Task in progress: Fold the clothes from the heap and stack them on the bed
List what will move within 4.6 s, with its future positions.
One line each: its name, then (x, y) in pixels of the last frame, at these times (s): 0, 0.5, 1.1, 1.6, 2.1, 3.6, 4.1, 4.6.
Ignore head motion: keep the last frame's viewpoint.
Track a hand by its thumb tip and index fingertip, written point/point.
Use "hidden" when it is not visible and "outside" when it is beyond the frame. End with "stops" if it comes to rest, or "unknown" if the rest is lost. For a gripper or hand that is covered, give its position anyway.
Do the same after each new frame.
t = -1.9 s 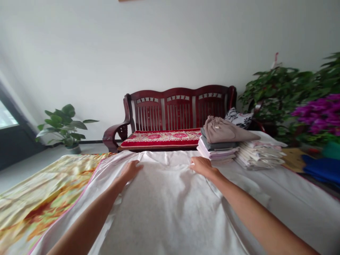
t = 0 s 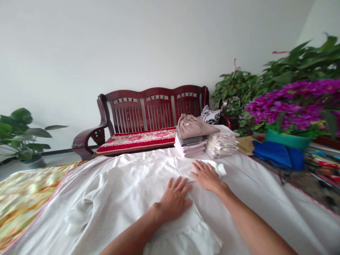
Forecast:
white ruffled long-sleeve top: (146, 198) (145, 201) (143, 207) (141, 210) (144, 207) (141, 207) (139, 210) (140, 211)
left hand: (192, 202)/(193, 186) (170, 209)/(176, 195) (78, 213)/(82, 205) (27, 218)/(40, 208) unknown
right hand: (192, 172)/(192, 163) (205, 168)/(204, 162) (176, 184)/(173, 177) (176, 183)/(173, 177) (176, 183)/(173, 177) (187, 197)/(182, 187) (207, 224)/(194, 218) (202, 227)/(192, 212)

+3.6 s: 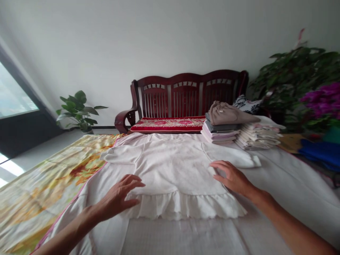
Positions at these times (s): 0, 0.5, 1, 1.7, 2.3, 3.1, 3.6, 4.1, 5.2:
white ruffled long-sleeve top: (175, 171) (175, 172) (175, 173) (176, 173) (175, 175) (174, 173) (174, 171) (172, 172) (164, 173)
left hand: (137, 197)/(145, 187) (123, 191)/(127, 196) (128, 198)/(132, 198) (116, 193)/(123, 194) (166, 163)/(165, 156) (160, 149)/(160, 143) (164, 147)/(163, 141) (152, 147)/(149, 141) (109, 145)/(104, 140)
right hand: (214, 174)/(209, 166) (233, 196)/(220, 191) (228, 197)/(218, 186) (233, 195)/(224, 191) (183, 171)/(181, 160) (186, 150)/(185, 144) (187, 149)/(188, 143) (188, 149)/(190, 143) (166, 165)/(164, 157)

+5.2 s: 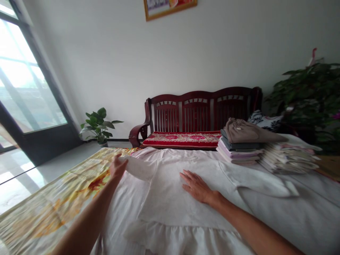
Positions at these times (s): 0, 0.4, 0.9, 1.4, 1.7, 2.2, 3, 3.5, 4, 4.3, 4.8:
white ruffled long-sleeve top: (181, 195) (188, 200) (192, 197) (205, 198) (208, 199) (215, 199) (210, 199) (210, 198) (206, 194) (205, 198) (207, 198)
left hand: (127, 159)/(122, 154) (176, 181)/(171, 161) (138, 214)/(141, 201) (175, 214)/(175, 199) (167, 230)/(173, 219) (190, 222)/(195, 218) (167, 165)/(169, 160) (175, 155)/(176, 155) unknown
right hand: (183, 185)/(180, 175) (170, 167)/(171, 165) (178, 155)/(179, 152) (197, 142)/(198, 140) (200, 144)/(201, 144) (211, 144)/(212, 144) (220, 169)/(217, 164) (224, 167)/(220, 162) (205, 180)/(200, 170) (203, 175)/(200, 167) (200, 180)/(196, 172)

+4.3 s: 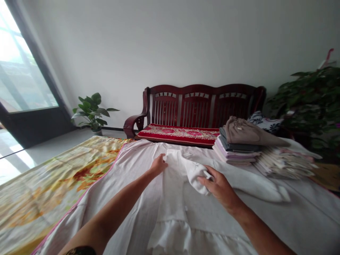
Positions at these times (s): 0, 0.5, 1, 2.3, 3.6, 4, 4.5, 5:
white ruffled long-sleeve top: (195, 197) (198, 199) (198, 204) (197, 194) stops
left hand: (167, 166)/(166, 156) (176, 239)/(181, 209) (157, 218)/(171, 215) (174, 156)/(174, 156) (171, 156)/(172, 154) (170, 155)/(170, 154) (166, 152)/(169, 151) (170, 152)/(169, 152)
right hand: (197, 176)/(194, 166) (192, 180)/(189, 170) (192, 183)/(188, 173) (171, 214)/(169, 210) (158, 221)/(162, 215) (162, 217)/(162, 214) (162, 219)/(163, 214) (161, 218)/(162, 217)

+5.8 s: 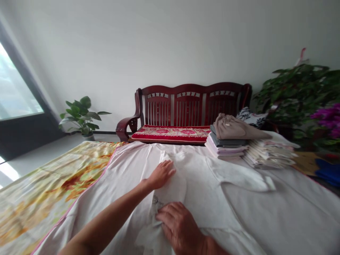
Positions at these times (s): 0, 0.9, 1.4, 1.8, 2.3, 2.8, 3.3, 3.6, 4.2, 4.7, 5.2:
white ruffled long-sleeve top: (192, 194) (195, 197) (194, 196) (189, 197) (181, 197) (178, 198) (178, 200) (182, 202) (181, 202) (180, 194) (180, 191)
left hand: (174, 170)/(175, 163) (181, 193)/(181, 176) (176, 190)/(180, 176) (184, 196)/(191, 192) (217, 223)/(234, 200) (204, 253)/(209, 230) (207, 226)/(208, 214) (188, 176)/(190, 178) (183, 178)/(182, 175) (177, 181)/(176, 181) (170, 176)/(172, 176)
right hand: (161, 225)/(156, 222) (259, 172)/(258, 166) (254, 174)/(252, 167) unknown

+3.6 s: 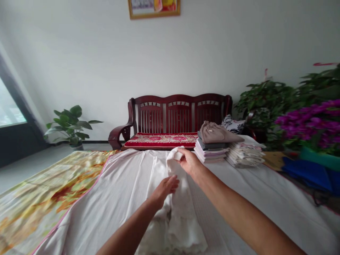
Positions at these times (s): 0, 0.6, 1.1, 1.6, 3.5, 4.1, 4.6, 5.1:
white ruffled long-sleeve top: (173, 200) (172, 201) (172, 195) (171, 193) (168, 193) (168, 193) (169, 192) (169, 202)
left hand: (177, 177)/(179, 179) (173, 178)/(172, 176) (168, 181)/(167, 182) (162, 178)/(164, 178) unknown
right hand: (176, 149)/(179, 148) (178, 189)/(178, 186) (183, 157)/(184, 154) (177, 153)/(178, 156) (181, 160)/(177, 155) (176, 159)/(175, 153) (172, 171)/(172, 162) (175, 183)/(173, 171)

